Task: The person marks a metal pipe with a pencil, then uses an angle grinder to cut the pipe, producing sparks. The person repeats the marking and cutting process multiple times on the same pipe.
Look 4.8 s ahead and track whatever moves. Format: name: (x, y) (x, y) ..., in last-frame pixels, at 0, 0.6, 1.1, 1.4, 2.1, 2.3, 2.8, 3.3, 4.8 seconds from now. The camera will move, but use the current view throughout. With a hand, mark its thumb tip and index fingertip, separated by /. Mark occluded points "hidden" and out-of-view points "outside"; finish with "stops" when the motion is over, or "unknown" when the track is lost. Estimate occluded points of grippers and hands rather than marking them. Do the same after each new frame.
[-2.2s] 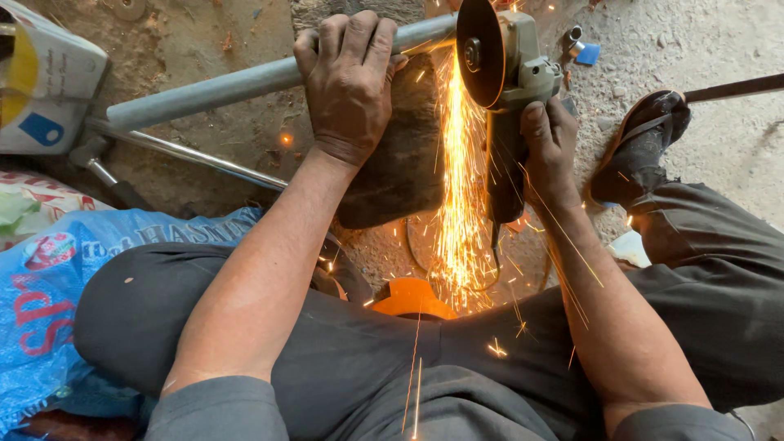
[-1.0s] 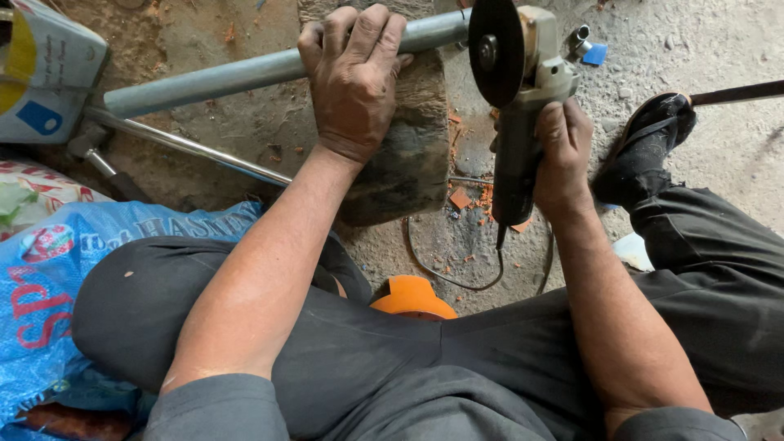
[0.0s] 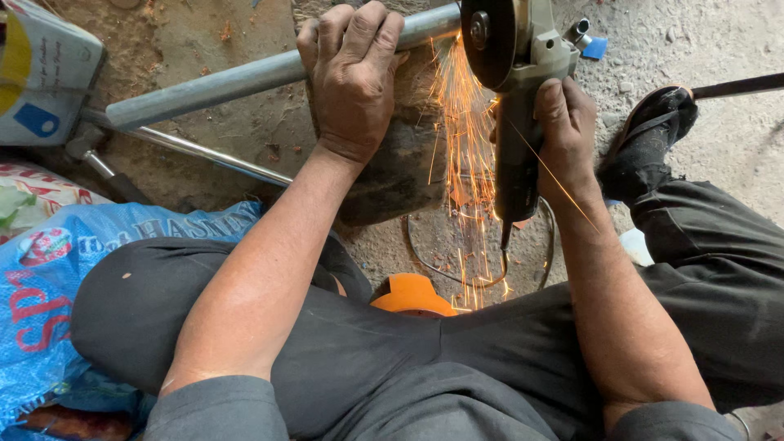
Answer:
long gray metal pipe: (284, 67) (284, 68) (284, 66) (285, 66) (283, 66) (284, 64) (284, 61) (303, 53) (308, 55)
corded angle grinder: (518, 98) (520, 104) (520, 109) (518, 111) (525, 108) (525, 110) (535, 109) (568, 101) (547, 125)
short metal pipe offcut: hidden hidden hidden hidden hidden hidden (471, 9) outside hidden
left hand: (397, 47)/(397, 12) (389, 41)/(396, 10) (403, 48)/(396, 5) (400, 51)/(398, 6) (401, 49)/(396, 8) (398, 51)/(394, 11) (401, 54)/(396, 13) (427, 43)/(425, 7) (395, 34)/outside
right hand: (553, 87)/(522, 94) (546, 88)/(524, 91) (540, 101)/(521, 97) (542, 101)/(523, 107) (543, 92)/(521, 86) (537, 93)/(520, 91) (538, 96)/(530, 90) (599, 87)/(552, 87) (507, 151)/(515, 146)

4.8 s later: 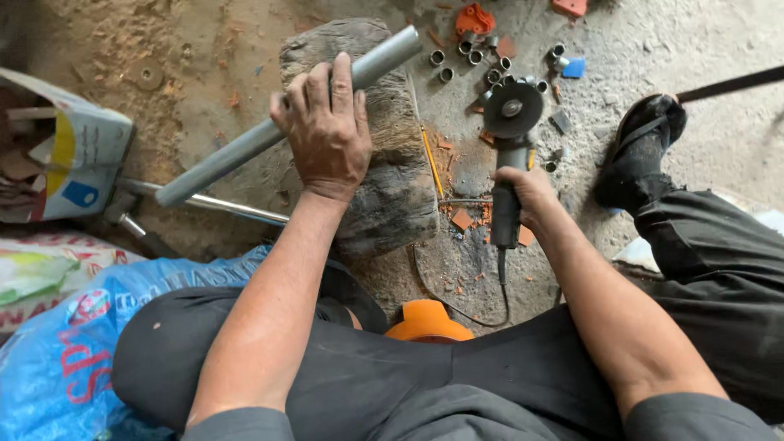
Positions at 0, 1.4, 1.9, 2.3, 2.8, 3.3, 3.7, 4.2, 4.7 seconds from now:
corded angle grinder: (512, 153) (467, 135) (466, 146) stops
yellow pencil: (432, 163) (432, 163) (434, 157) (521, 60) (544, 42) (522, 31) (516, 30) (500, 23) (500, 24)
left hand: (364, 90)/(339, 51) (374, 113)/(363, 81) (381, 122)/(373, 89) (371, 112)/(366, 80) (377, 105)/(364, 74) stops
right hand: (494, 173)/(503, 167) (439, 183)/(450, 180) (429, 187)/(440, 185) (479, 84)/(481, 79) (484, 59)/(481, 53) (460, 62)/(461, 54) (455, 62)/(456, 54) (447, 52)/(451, 50) (450, 52)/(451, 50)

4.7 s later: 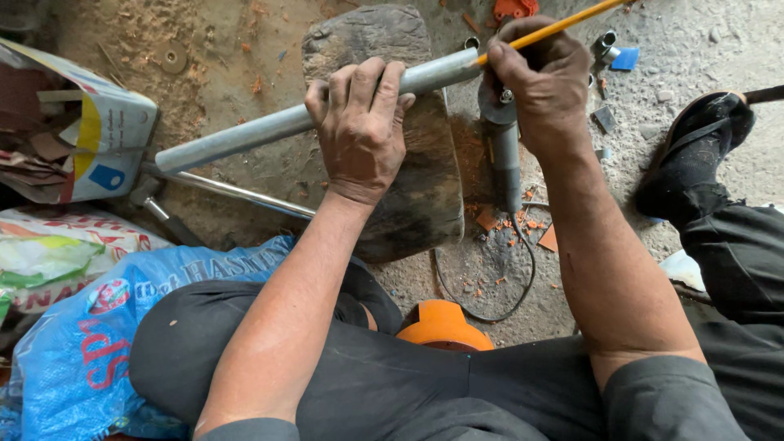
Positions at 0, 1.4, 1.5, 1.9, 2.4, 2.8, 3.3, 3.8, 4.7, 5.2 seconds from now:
yellow pencil: (559, 26) (581, 13) (558, 10) (547, 22) (594, 30) (498, 33) (646, 16) (712, 23) (631, 25) (592, 51)
right hand: (492, 42)/(494, 39) (542, 7)/(535, 9) (542, 11)/(534, 9) (516, 35)/(513, 26) (566, 31)/(549, 36) (489, 78)/(487, 59) (621, 15)/(614, 18) (701, 10)/(697, 7) (597, 20)/(556, 34) (516, 56)/(512, 46)

